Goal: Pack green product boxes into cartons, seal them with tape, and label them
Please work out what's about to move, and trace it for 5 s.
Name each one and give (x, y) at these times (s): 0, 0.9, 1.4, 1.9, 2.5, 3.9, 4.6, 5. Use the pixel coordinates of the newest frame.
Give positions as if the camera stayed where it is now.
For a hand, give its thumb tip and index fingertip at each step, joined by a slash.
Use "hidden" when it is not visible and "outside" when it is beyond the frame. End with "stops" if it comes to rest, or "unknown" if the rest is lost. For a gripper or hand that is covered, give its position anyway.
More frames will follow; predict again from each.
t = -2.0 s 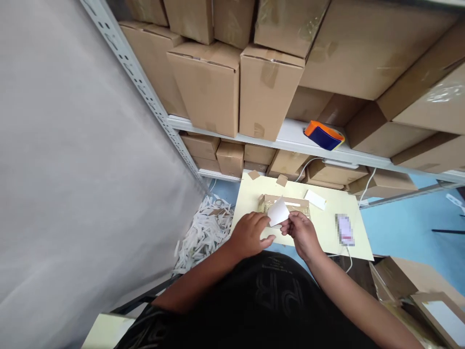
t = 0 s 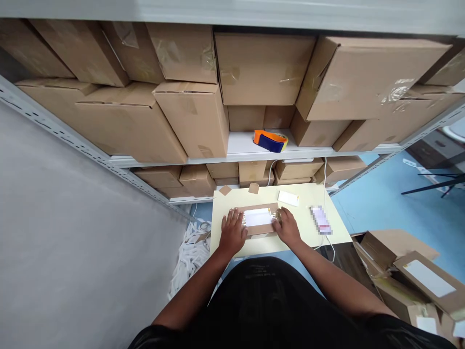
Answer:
white shipping label: (257, 217) (258, 217) (259, 216) (283, 205) (380, 258) (393, 249) (400, 254) (400, 254)
small taped carton: (257, 220) (257, 221) (258, 221) (279, 209) (369, 257) (384, 250) (390, 257) (390, 257)
left hand: (245, 228)/(244, 212) (243, 233)/(234, 218) (243, 230)/(239, 225) unknown
right hand: (275, 220)/(277, 209) (278, 223)/(277, 223) (278, 222)/(276, 224) (306, 221)/(299, 221) (402, 300)/(383, 288) unknown

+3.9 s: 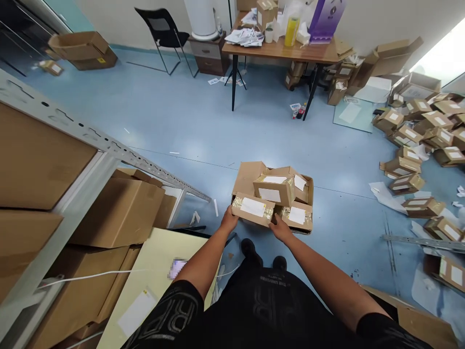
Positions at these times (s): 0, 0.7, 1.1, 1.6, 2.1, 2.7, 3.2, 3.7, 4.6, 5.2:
left hand: (239, 217)/(235, 206) (245, 230)/(243, 225) (257, 280)/(250, 272) outside outside outside outside outside unknown

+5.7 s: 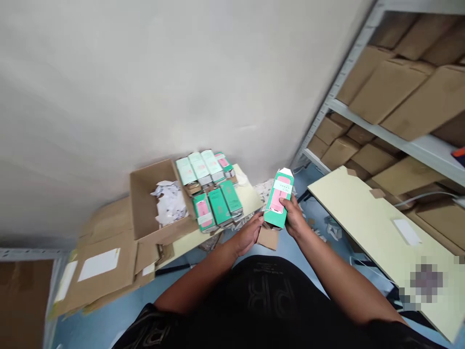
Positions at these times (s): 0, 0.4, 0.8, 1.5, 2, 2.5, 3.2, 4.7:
green product box: (278, 201) (352, 192) (372, 183) (407, 181) (432, 194) (421, 190) (384, 209) (371, 225)
pink tumbler: hidden hidden hidden hidden hidden hidden (384, 204) (413, 211)
left hand: (263, 215)/(271, 214) (334, 216)/(320, 203) (350, 189)/(340, 188) (384, 188)/(374, 182) (419, 213)/(411, 188) (400, 196)/(399, 189) (389, 200)/(391, 199) (408, 214)/(414, 208)
right hand: (280, 199)/(282, 191) (350, 193)/(350, 190) (372, 183)/(376, 183) (411, 180)/(410, 185) (436, 193)/(432, 197) (422, 190)/(424, 192) (365, 214)/(381, 213) (365, 226)/(379, 222)

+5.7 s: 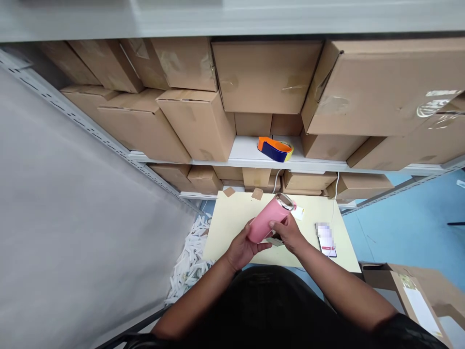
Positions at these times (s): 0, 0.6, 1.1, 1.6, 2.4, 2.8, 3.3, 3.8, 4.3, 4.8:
green product box: (275, 238) (275, 238) (275, 238) (275, 238) (275, 238) (275, 238) (277, 233) (282, 230) (282, 236) (283, 239)
pink tumbler: (270, 219) (270, 214) (278, 213) (251, 225) (245, 232) (267, 230) (298, 226) (294, 226) (287, 235) (286, 240)
left hand: (251, 223)/(264, 222) (253, 221)/(268, 223) (262, 227)/(275, 224) (233, 230)/(253, 228) (231, 236)/(250, 233) (254, 223)/(273, 236) (276, 233)/(269, 233) (273, 232)/(273, 235) stops
right hand: (268, 223)/(269, 217) (274, 215)/(273, 197) (289, 213)/(281, 197) (253, 223)/(257, 204) (265, 212)/(259, 198) (285, 214)/(282, 204) (308, 219)/(315, 210) (294, 230)/(308, 218) (283, 240)/(290, 226) (283, 243)/(290, 231)

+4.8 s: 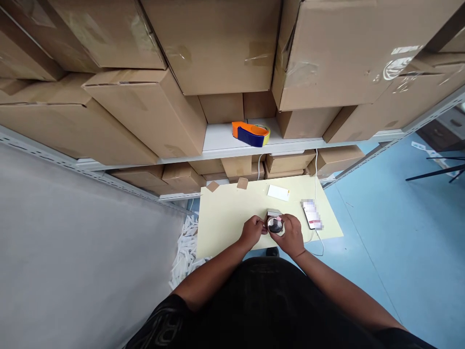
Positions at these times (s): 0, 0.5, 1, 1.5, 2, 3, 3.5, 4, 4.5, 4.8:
green product box: (273, 223) (274, 224) (275, 216) (272, 212) (271, 212) (215, 196) stops
pink tumbler: (275, 224) (276, 225) (273, 214) hidden hidden hidden hidden hidden hidden hidden
orange and blue tape dispenser: (251, 134) (251, 134) (251, 134) (251, 134) (251, 134) (251, 134) (251, 134) (251, 134) (249, 134) (264, 166)
left hand: (262, 222)/(264, 224) (267, 215)/(272, 214) (265, 208)/(268, 211) (267, 215)/(270, 208) (268, 225)/(261, 207) (215, 208)/(212, 196) (229, 232)/(232, 231) (253, 244)/(254, 242) (252, 254)/(252, 253) (243, 261)/(244, 258)
right hand: (273, 227)/(278, 215) (274, 231)/(278, 216) (272, 225)/(278, 205) (277, 221)/(276, 213) (276, 224)/(276, 210) (220, 209)/(222, 195) (262, 230)/(261, 229) (286, 213)/(283, 211) (250, 140)/(253, 134) (271, 180)/(271, 171)

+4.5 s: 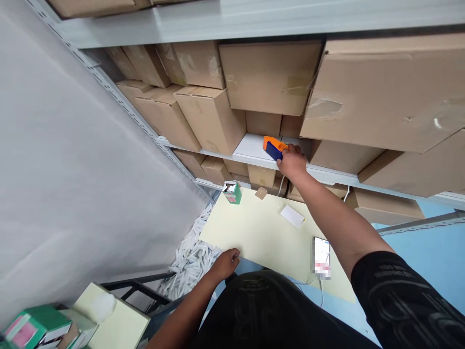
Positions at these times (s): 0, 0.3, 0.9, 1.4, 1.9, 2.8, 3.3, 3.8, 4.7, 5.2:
orange and blue tape dispenser: (275, 148) (280, 181) (288, 240) (293, 232) stops
flattened cardboard carton: hidden hidden hidden outside outside outside hidden hidden outside (196, 297)
left hand: (239, 259)/(240, 258) (229, 261)/(232, 258) (227, 267)/(229, 265) (212, 316)/(215, 306) outside outside outside unknown
right hand: (275, 155)/(280, 150) (280, 197)/(284, 189) (288, 254)/(289, 247) (259, 259)/(260, 250) outside/(191, 344) outside outside outside outside (245, 294)/(254, 273)

